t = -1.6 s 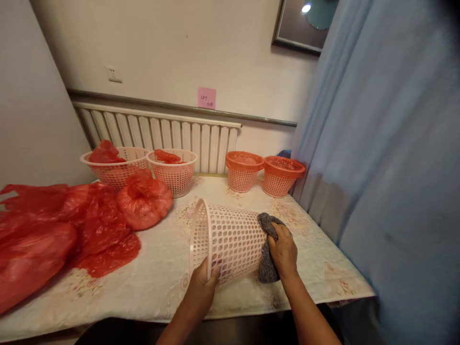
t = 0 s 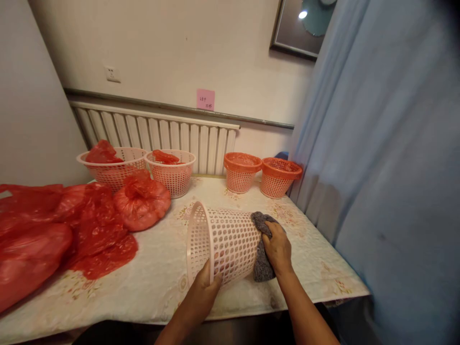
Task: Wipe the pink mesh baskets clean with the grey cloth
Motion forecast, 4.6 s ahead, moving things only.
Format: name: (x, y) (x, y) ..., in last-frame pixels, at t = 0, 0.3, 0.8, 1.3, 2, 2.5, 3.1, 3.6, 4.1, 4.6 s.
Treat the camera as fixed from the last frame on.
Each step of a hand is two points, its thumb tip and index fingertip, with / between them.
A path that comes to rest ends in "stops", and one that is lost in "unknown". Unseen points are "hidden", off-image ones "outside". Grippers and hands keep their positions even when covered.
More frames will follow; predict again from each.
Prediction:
grey cloth: (263, 244) (255, 257) (227, 249) (238, 248) (230, 263) (225, 255) (260, 241) (230, 267) (250, 248) (262, 249)
left hand: (221, 271)/(224, 251) (222, 272)/(227, 252) (223, 284)/(228, 266) (223, 263)/(222, 240) (223, 271)/(227, 250) (223, 283)/(227, 260) (226, 261)/(230, 247) (226, 273)/(233, 256) (223, 299)/(237, 285) (224, 261)/(225, 245)
right hand: (266, 234)/(263, 221) (258, 254)/(256, 239) (229, 241)/(222, 224) (242, 239)/(235, 224) (236, 267)/(230, 248) (228, 252)/(221, 235) (264, 232)/(261, 221) (236, 268)/(231, 249) (252, 234)/(247, 221) (267, 237)/(266, 226)

